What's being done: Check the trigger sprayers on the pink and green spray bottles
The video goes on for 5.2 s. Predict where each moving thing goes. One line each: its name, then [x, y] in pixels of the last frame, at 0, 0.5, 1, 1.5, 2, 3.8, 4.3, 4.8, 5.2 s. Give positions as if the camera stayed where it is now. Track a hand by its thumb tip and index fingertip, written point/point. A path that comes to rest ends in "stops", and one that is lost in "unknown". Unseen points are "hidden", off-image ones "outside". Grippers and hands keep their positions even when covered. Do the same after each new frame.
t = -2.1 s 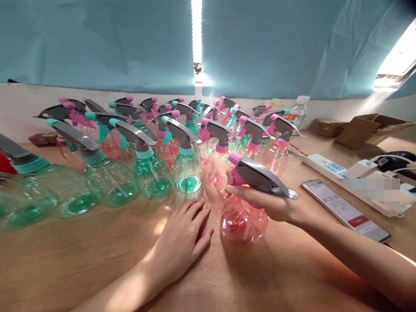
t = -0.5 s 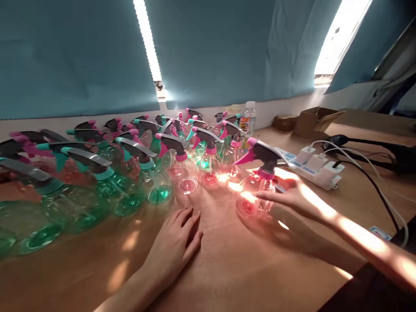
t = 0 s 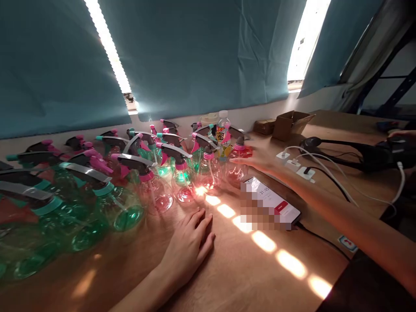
green spray bottle: hidden hidden hidden outside outside outside [155, 263] [129, 262] [125, 260]
left hand: [211, 234]/[214, 220] [221, 217]/[223, 211] [217, 222]/[220, 214] outside/[96, 298] unknown
right hand: [232, 161]/[234, 155] [228, 162]/[229, 155] [232, 185]/[233, 171] [86, 302]/[91, 289] unknown

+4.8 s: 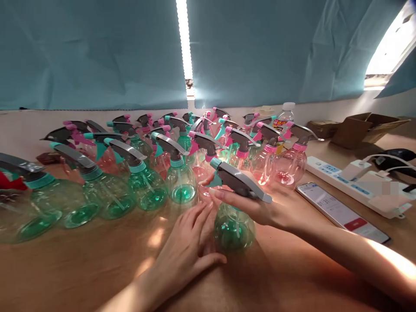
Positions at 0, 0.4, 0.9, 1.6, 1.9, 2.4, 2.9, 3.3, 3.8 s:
green spray bottle: [235, 220] [232, 218] [230, 211] [230, 214] stops
left hand: [226, 259]/[218, 205] [218, 251]/[215, 213] [213, 242]/[214, 213] [207, 231]/[212, 212] stops
right hand: [217, 194]/[220, 194] [217, 192]/[235, 200] [215, 190]/[206, 182] [214, 195]/[208, 185] [214, 195]/[208, 186] [216, 193]/[205, 190] [218, 194]/[212, 192] [215, 202]/[196, 184] [214, 204]/[205, 175]

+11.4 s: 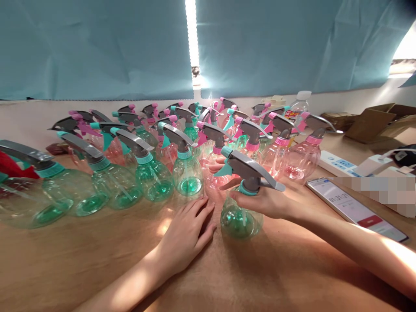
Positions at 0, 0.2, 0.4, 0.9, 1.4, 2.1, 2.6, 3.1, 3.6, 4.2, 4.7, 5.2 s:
green spray bottle: [242, 209] [242, 209] [242, 208] [242, 208] [243, 209] [242, 209] [230, 213] [145, 260] outside outside [11, 213] [9, 211]
green spray bottle: [27, 201] [27, 201] [27, 201] [27, 201] [27, 201] [27, 201] [27, 201] [27, 201] [27, 201] [27, 201] outside outside
left hand: [214, 223]/[217, 205] [214, 223]/[217, 206] [213, 222]/[217, 205] [214, 223]/[218, 204] [214, 223]/[217, 206] [213, 223]/[216, 205] [212, 255]/[211, 214] outside/[90, 265] outside outside outside outside
right hand: [227, 193]/[205, 168] [229, 194]/[208, 168] [229, 195]/[211, 165] [227, 194]/[212, 171] [228, 193]/[208, 172] [230, 194]/[212, 161] [214, 198]/[199, 167] unknown

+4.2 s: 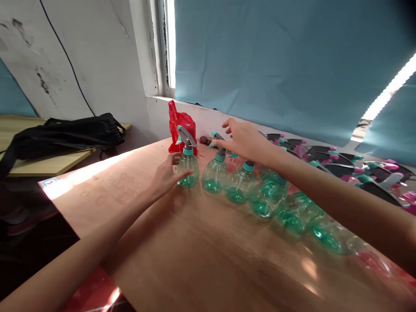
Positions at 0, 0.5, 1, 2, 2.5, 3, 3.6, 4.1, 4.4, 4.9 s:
green spray bottle: [215, 172] [215, 170] [214, 176] outside outside outside outside outside stops
left hand: [193, 170]/[184, 155] [199, 165]/[189, 152] [190, 180]/[182, 165] outside outside outside/[398, 279] outside/[392, 284] outside/[386, 281] outside/[386, 282] outside/[388, 284]
right hand: [216, 141]/[223, 128] [217, 144]/[218, 131] [215, 147]/[212, 139] outside outside outside outside outside outside outside

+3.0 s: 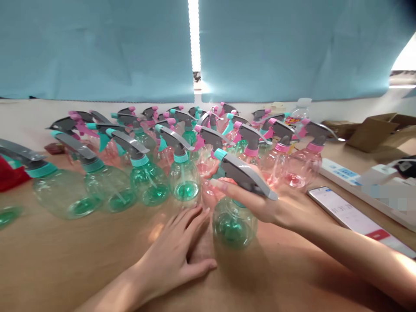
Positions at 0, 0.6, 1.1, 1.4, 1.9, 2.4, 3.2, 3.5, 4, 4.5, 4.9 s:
left hand: [210, 261]/[211, 212] [212, 266]/[212, 217] [212, 257]/[211, 216] [211, 251]/[211, 217] stops
right hand: [216, 185]/[217, 184] [217, 185]/[231, 191] [215, 191]/[208, 175] [214, 191]/[202, 180] [214, 190]/[210, 180] [214, 190]/[207, 181] [215, 193]/[203, 179] [215, 192]/[203, 165] [218, 187]/[224, 192] [218, 190]/[213, 177] [218, 190]/[210, 177]

